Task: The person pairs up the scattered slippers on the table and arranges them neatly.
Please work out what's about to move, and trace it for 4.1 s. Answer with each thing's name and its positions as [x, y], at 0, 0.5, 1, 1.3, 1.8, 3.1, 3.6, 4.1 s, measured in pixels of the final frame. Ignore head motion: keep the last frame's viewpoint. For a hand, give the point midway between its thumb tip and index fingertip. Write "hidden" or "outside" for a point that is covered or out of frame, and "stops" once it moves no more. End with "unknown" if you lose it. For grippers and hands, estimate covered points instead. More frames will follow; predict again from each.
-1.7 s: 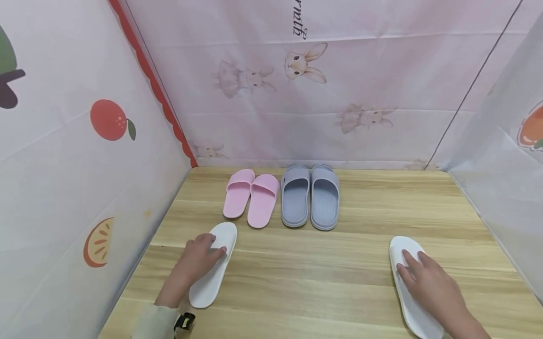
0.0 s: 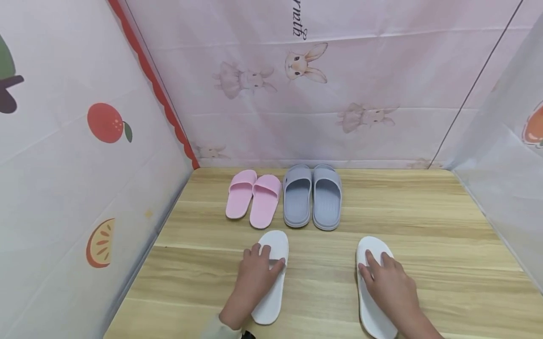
white slipper: [271, 277] [287, 280] [305, 283] [315, 287] [315, 287] [349, 284] [356, 280] [358, 275]
white slipper: [377, 286] [369, 287] [358, 288] [352, 289] [352, 289] [388, 288] [395, 284] [398, 281]
left hand: [273, 254] [289, 258] [305, 262] [317, 266] [317, 266] [356, 268] [365, 262] [366, 256]
right hand: [359, 260] [351, 261] [340, 261] [336, 261] [337, 261] [373, 260] [380, 257] [382, 253]

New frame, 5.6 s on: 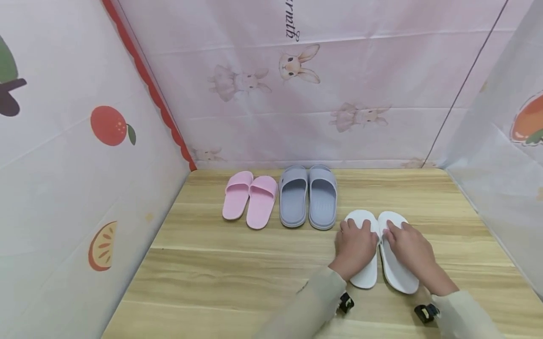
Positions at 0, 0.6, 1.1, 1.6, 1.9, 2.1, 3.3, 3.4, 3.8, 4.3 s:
white slipper: [362, 248] [362, 234] [362, 224] [360, 217] [360, 213] [359, 210] [354, 196] stops
white slipper: [398, 251] [396, 237] [394, 225] [392, 217] [391, 213] [390, 210] [385, 198] stops
left hand: [367, 230] [366, 218] [365, 207] [360, 199] [360, 195] [359, 192] [359, 181] stops
right hand: [382, 226] [380, 214] [378, 203] [376, 196] [375, 193] [375, 190] [371, 181] stops

